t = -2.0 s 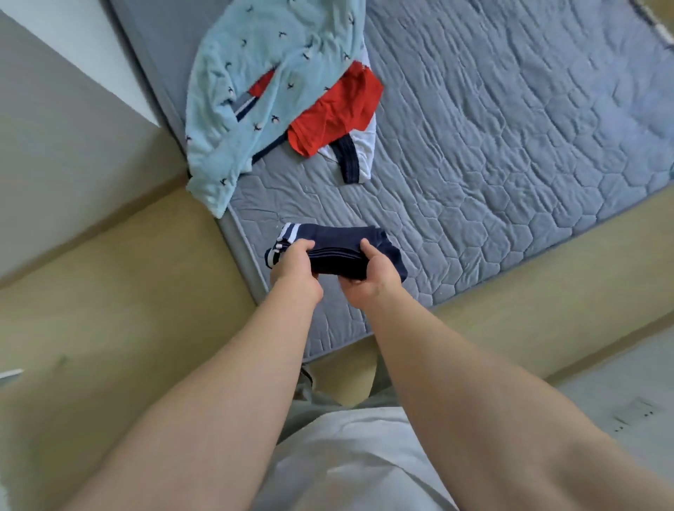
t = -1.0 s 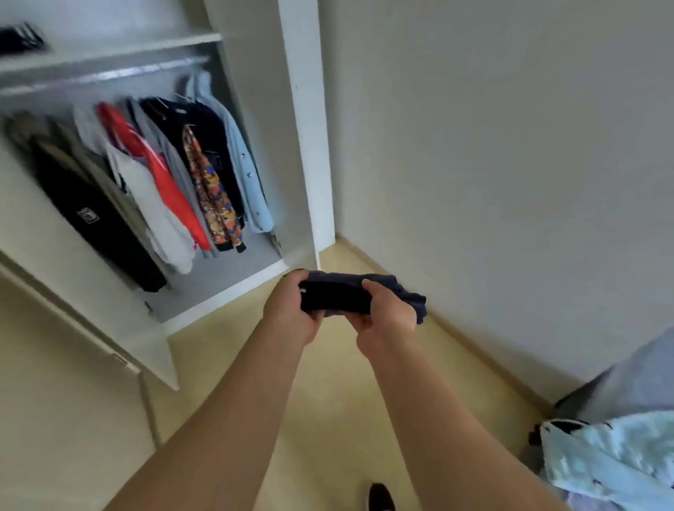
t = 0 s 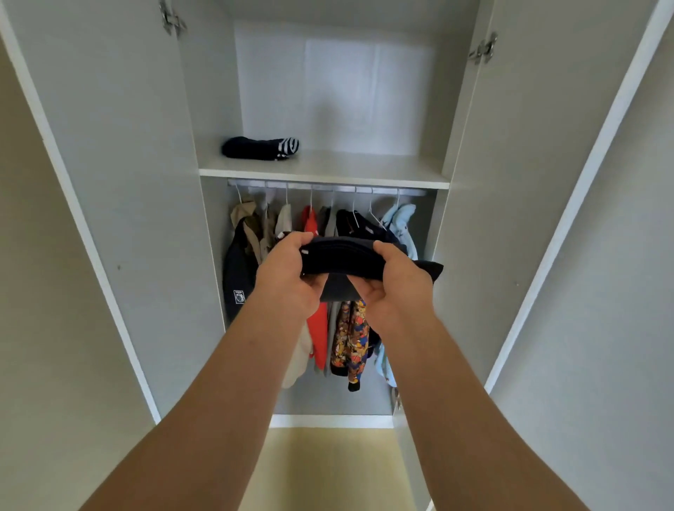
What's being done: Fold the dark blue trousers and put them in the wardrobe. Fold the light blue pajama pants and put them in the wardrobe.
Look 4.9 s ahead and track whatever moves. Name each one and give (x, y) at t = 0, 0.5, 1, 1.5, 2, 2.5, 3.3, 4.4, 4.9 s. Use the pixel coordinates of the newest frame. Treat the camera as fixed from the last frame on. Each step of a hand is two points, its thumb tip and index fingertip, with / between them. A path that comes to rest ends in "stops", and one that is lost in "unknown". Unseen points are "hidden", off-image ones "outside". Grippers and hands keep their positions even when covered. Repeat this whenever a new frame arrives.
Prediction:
folded dark blue trousers with white stripes: (345, 260) (342, 135) (339, 113) (335, 145) (337, 143) (328, 140) (324, 124) hidden hidden
folded dark trousers with wide striped cuffs: (259, 149) (259, 149) (259, 149) (259, 149) (266, 135) (265, 134) (276, 122) hidden hidden
left hand: (318, 237)/(317, 240) (324, 119)/(322, 120) (326, 100)/(325, 101) (320, 154)/(318, 154) (275, 159)/(277, 147) (269, 155)/(277, 138) (316, 135)/(321, 126) (503, 299)/(521, 305) outside
right hand: (365, 246)/(369, 251) (358, 122)/(360, 126) (347, 101)/(348, 102) (348, 150)/(355, 162) (329, 160)/(323, 154) (327, 154)/(319, 149) (330, 135)/(334, 137) (542, 303)/(552, 310) unknown

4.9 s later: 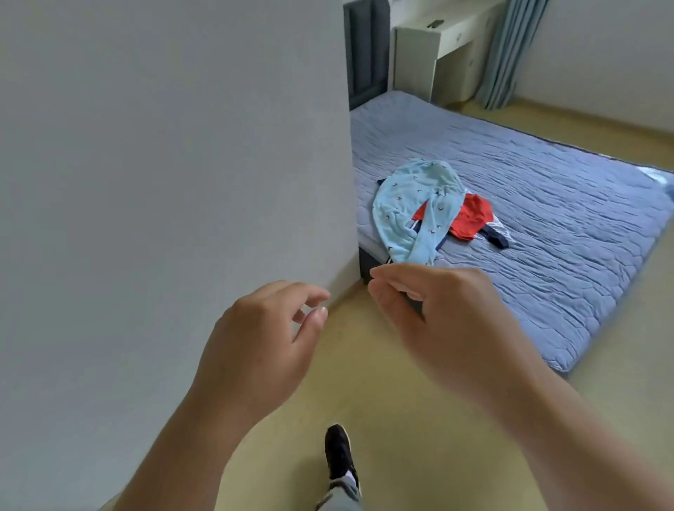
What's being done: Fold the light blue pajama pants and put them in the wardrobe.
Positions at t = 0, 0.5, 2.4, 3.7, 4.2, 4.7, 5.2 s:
light blue pajama pants: (416, 200) (416, 200) (418, 173) (455, 157) (494, 144) (510, 126) (498, 138)
left hand: (321, 309)/(329, 298) (405, 163)/(410, 162) (410, 168)/(411, 169) (446, 59)/(462, 63) (489, 43)/(493, 56) (524, 5)/(527, 19) outside/(564, 4)
right hand: (376, 282)/(370, 280) (441, 154)/(437, 161) (443, 173)/(442, 178) (497, 126)/(495, 124) (546, 36)/(534, 37) (564, 24)/(565, 29) (533, 80)/(555, 71)

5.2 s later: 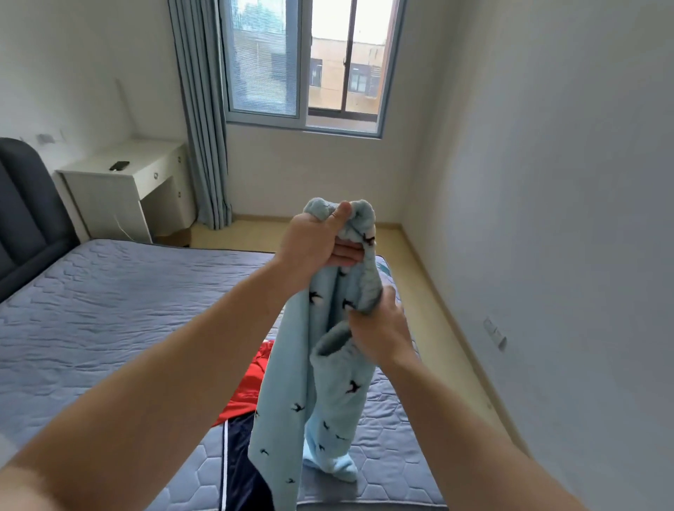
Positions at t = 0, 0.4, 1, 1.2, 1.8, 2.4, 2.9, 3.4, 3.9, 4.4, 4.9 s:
light blue pajama pants: (321, 353) (337, 347) (372, 374) (366, 370) (359, 308) (369, 287) (381, 304) (394, 292) (399, 290) (388, 297) (387, 298)
left hand: (350, 206)/(354, 235) (314, 203)/(299, 234) (337, 319)/(331, 298) (308, 270)/(317, 273) (274, 163)/(292, 158) (279, 166)/(296, 158) (286, 157)/(306, 161) (293, 140)/(308, 139) (341, 171)/(330, 149) (340, 172)/(322, 154) (390, 177)/(375, 172)
right hand: (355, 311)/(369, 293) (400, 296)/(396, 290) (432, 250)/(433, 243) (430, 271)/(431, 255) (471, 270)/(473, 258) (497, 206)/(500, 208) (543, 214)/(532, 218) (559, 193)/(548, 184) (508, 175)/(531, 177) (495, 227)/(498, 227) (459, 205)/(432, 182)

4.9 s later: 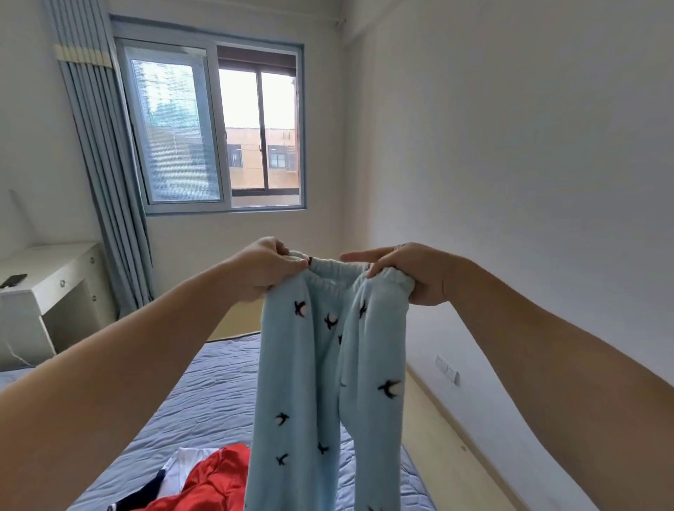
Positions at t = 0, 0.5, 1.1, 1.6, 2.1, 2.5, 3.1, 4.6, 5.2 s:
light blue pajama pants: (329, 379) (341, 381) (336, 380) (336, 386) (395, 401) (428, 412) (404, 331) (345, 241) (352, 312)
left hand: (309, 265)/(295, 262) (332, 263)/(341, 261) (321, 274)/(348, 268) (299, 264)/(312, 244) (339, 288)/(341, 274) (383, 282)/(377, 270) (381, 225)/(369, 217) (317, 202)/(318, 197) (332, 329)/(332, 332)
right hand: (370, 280)/(345, 265) (351, 280)/(350, 277) (368, 340)/(372, 311) (386, 285)/(401, 274) (430, 293)/(427, 286) (468, 286)/(471, 279) (451, 227)/(440, 226) (351, 206)/(344, 205) (368, 324)/(364, 325)

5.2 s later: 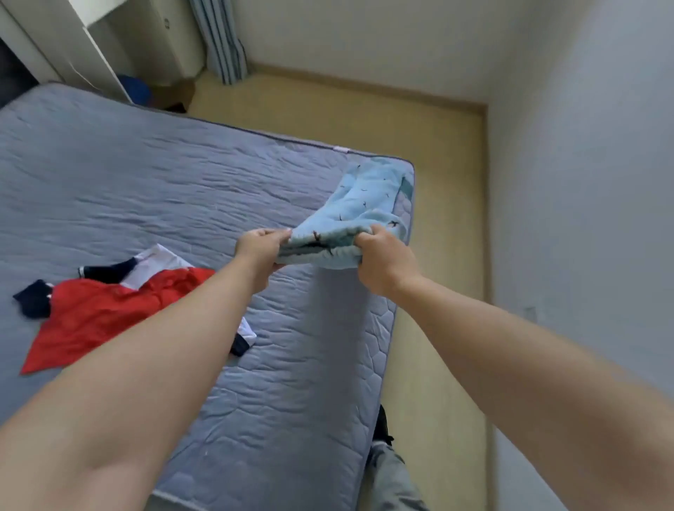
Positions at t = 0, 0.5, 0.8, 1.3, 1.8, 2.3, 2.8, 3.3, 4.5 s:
light blue pajama pants: (353, 216) (326, 320) (310, 350) (309, 358) (319, 343) (330, 329) (320, 328) (335, 307) (345, 259)
left hand: (292, 233)/(288, 239) (260, 424)/(261, 404) (233, 484)/(238, 464) (249, 482)/(250, 464) (336, 434)/(335, 421) (298, 353)/(296, 346) (271, 338)/(271, 340) (317, 285)/(311, 285) (325, 216)/(325, 218)
right hand: (368, 259)/(361, 253) (327, 439)/(321, 439) (300, 499)/(297, 503) (328, 436)/(327, 419) (360, 411)/(365, 413) (355, 339)/(359, 343) (352, 327)/(353, 327) (361, 272)/(367, 277) (360, 225)/(364, 223)

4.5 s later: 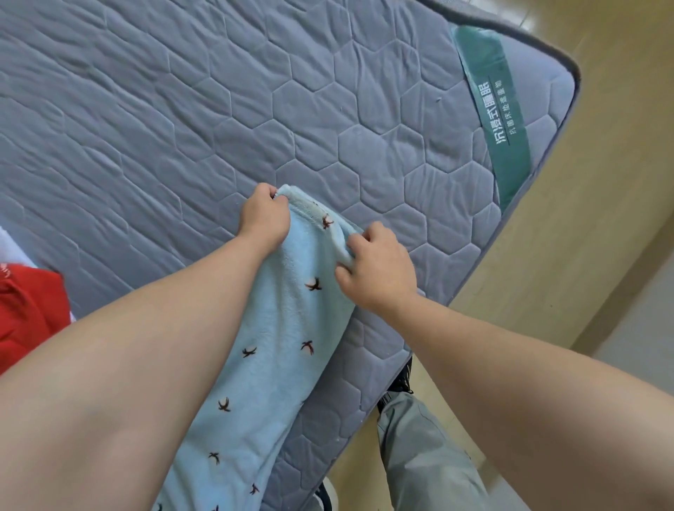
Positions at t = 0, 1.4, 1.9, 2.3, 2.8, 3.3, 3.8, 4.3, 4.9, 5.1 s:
light blue pajama pants: (258, 374) (271, 330) (252, 359) (226, 369) (173, 469) (164, 493) (165, 480) (165, 484) (157, 488) (165, 481)
left hand: (277, 196)/(279, 199) (329, 121)/(329, 115) (305, 129)/(285, 137) (190, 329)/(194, 333) (116, 501)/(128, 494) outside outside outside outside outside
right hand: (343, 265)/(356, 259) (382, 185)/(407, 195) (361, 202)/(387, 209) (212, 417)/(221, 388) outside outside outside/(157, 491) outside/(158, 492) outside/(146, 500) outside/(146, 495)

